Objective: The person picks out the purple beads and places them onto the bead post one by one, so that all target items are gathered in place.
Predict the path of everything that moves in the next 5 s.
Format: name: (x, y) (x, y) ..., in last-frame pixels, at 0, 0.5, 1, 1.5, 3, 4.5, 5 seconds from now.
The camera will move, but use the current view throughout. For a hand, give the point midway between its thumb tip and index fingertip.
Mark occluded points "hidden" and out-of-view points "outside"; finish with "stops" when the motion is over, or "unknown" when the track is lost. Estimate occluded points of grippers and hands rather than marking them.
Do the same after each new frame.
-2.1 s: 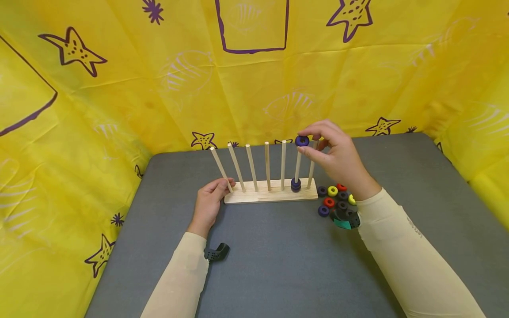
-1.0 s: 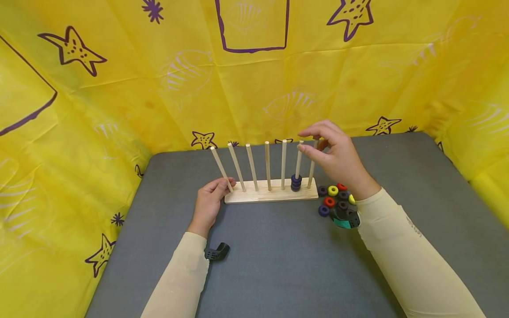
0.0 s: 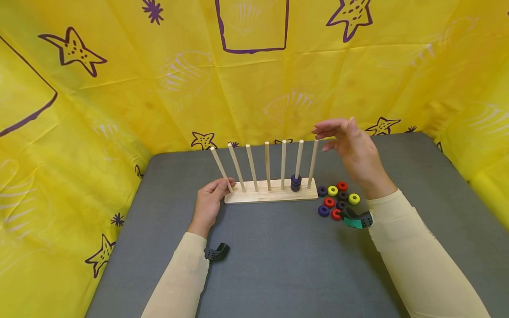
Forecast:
purple bead: (322, 191) (322, 191) (322, 191) (322, 191) (323, 188) (330, 179) (331, 176)
right hand: (329, 123) (336, 130) (338, 144) (335, 158) (319, 187) (326, 180) (327, 177)

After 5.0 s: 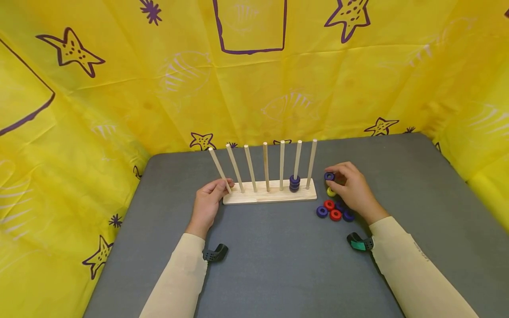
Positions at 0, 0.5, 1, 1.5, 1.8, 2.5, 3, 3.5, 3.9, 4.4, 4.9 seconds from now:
purple bead: (329, 177) (329, 174) (327, 171) (329, 162) (327, 158) (319, 148) (310, 143) (304, 142) (301, 142) stops
right hand: (326, 178) (325, 176) (324, 173) (326, 165) (325, 159) (316, 149) (306, 144) (300, 143) (297, 144) stops

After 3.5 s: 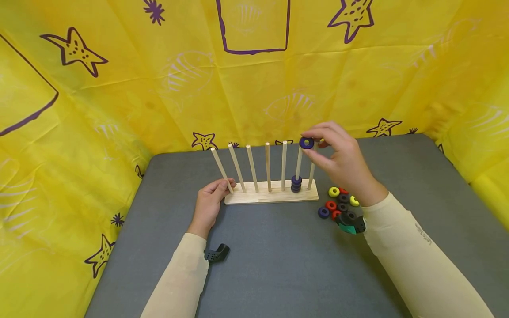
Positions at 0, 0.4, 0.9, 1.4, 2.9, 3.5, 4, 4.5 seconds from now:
purple bead: (307, 142) (303, 143) (302, 142) (302, 144) (297, 175) stops
right hand: (303, 144) (299, 145) (298, 144) (297, 145) (304, 145) (322, 138) (332, 145) (340, 160)

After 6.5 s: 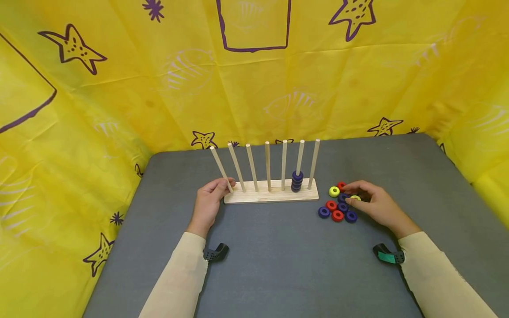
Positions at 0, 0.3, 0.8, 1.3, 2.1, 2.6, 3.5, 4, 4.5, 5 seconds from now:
purple bead: (344, 198) (345, 196) (344, 196) (345, 195) (348, 191) (350, 188) (342, 182) (340, 176) (342, 169) (336, 161)
right hand: (343, 196) (342, 197) (341, 198) (342, 197) (346, 193) (346, 190) (337, 185) (335, 180) (337, 173) (332, 165)

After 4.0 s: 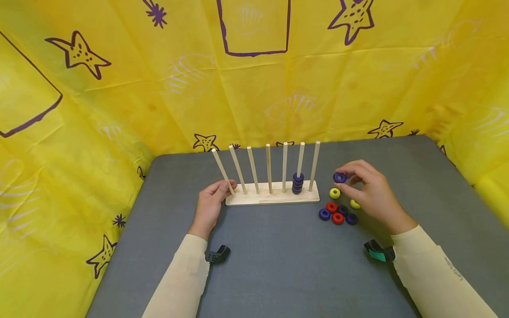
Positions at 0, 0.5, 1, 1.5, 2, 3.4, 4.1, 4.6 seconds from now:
purple bead: (340, 178) (341, 170) (335, 163) (331, 156) (322, 150) (304, 143) stops
right hand: (336, 182) (337, 174) (332, 166) (327, 160) (318, 152) (299, 145) stops

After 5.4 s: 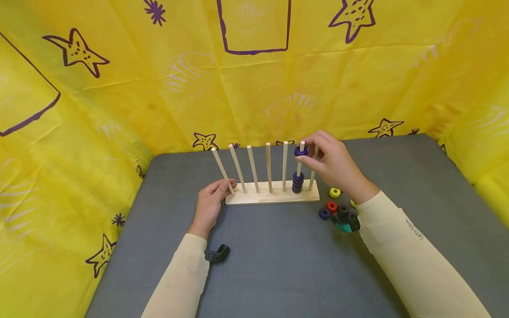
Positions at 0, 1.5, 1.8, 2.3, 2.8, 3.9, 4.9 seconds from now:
purple bead: (301, 152) (299, 172) stops
right hand: (297, 154) (314, 138) (321, 134) (329, 138) (342, 151) (348, 180) (339, 203)

